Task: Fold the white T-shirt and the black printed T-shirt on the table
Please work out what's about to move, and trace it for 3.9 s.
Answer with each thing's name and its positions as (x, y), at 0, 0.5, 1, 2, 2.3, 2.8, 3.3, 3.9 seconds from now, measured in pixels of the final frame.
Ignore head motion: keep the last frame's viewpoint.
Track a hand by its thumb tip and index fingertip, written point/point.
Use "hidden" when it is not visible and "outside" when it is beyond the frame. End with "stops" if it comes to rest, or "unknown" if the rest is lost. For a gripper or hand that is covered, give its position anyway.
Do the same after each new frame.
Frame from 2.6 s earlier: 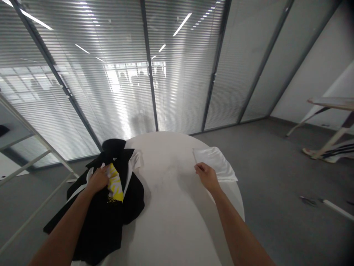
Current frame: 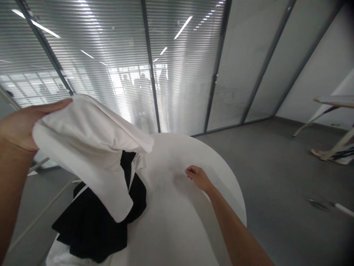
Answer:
white T-shirt: (94, 148) (99, 166) (102, 181) stops
right hand: (187, 171)/(187, 174) (186, 173)/(186, 176) (185, 172)/(186, 176) (179, 187)/(180, 174) (179, 186)/(179, 174) unknown

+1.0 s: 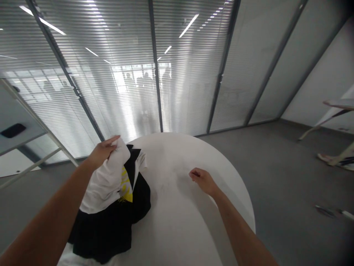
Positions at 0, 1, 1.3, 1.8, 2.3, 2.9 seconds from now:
left hand: (120, 144)/(119, 138) (167, 191)/(165, 178) stops
right hand: (190, 174)/(191, 178) (184, 188)/(184, 175) (184, 188)/(184, 175) unknown

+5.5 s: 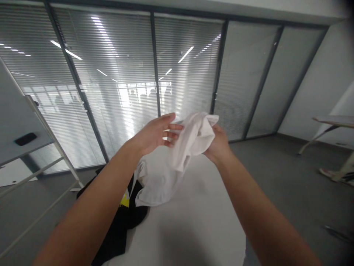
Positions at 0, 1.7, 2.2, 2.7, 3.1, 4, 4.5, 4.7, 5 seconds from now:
white T-shirt: (176, 157) (164, 174) (170, 210) (172, 205) (173, 201) (171, 206) (171, 207) (171, 205) (171, 204)
left hand: (179, 121)/(178, 120) (118, 113)/(119, 117) (142, 169)/(141, 169) (132, 167)/(134, 165) (125, 155)/(124, 153) unknown
right hand: (201, 121)/(198, 123) (199, 117)/(196, 118) (182, 170)/(182, 167) (194, 165)/(193, 166) (202, 153)/(201, 156) (193, 186)/(193, 182) (204, 195)/(201, 194) (204, 172)/(202, 173) (195, 156)/(196, 155)

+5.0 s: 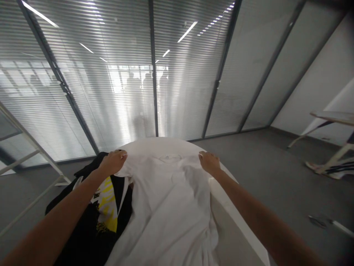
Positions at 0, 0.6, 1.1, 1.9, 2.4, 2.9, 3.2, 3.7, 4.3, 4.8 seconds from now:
white T-shirt: (169, 208) (169, 198) (167, 191) (169, 197) (169, 195) (166, 198) (165, 196) (167, 197) stops
left hand: (127, 155)/(127, 154) (156, 153)/(155, 154) (151, 140)/(150, 143) (138, 150)/(134, 152) (131, 158)/(127, 157) unknown
right hand: (200, 155)/(200, 154) (180, 145)/(179, 146) (179, 141)/(178, 143) (198, 155)/(205, 156) (208, 161)/(213, 157) (213, 162)/(216, 158) (210, 159)/(209, 159) (209, 156)/(210, 156) (212, 153)/(214, 149) (212, 155)/(213, 154)

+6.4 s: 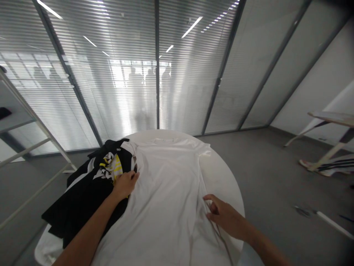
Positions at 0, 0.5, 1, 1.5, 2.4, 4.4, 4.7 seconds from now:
white T-shirt: (168, 198) (168, 201) (170, 202) (168, 194) (168, 194) (170, 174) (170, 173)
left hand: (138, 173)/(136, 180) (136, 173)/(135, 174) (133, 183)/(136, 183) (143, 172)/(142, 167) (135, 157)/(136, 162) unknown
right hand: (210, 215)/(204, 202) (221, 207)/(217, 205) (239, 218)/(226, 210) (191, 191)/(189, 178) (175, 161)/(174, 158) (145, 146)/(142, 142) (140, 149)/(140, 143)

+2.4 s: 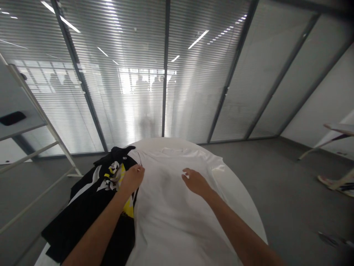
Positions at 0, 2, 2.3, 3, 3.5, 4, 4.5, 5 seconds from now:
white T-shirt: (174, 205) (177, 188) (178, 187) (177, 185) (176, 182) (176, 187) stops
right hand: (184, 175)/(183, 171) (151, 155)/(149, 151) (147, 158)/(147, 151) (151, 149)/(150, 145) (156, 143)/(151, 146) (158, 151)/(156, 149) (161, 156)/(160, 150) (166, 152)/(163, 149)

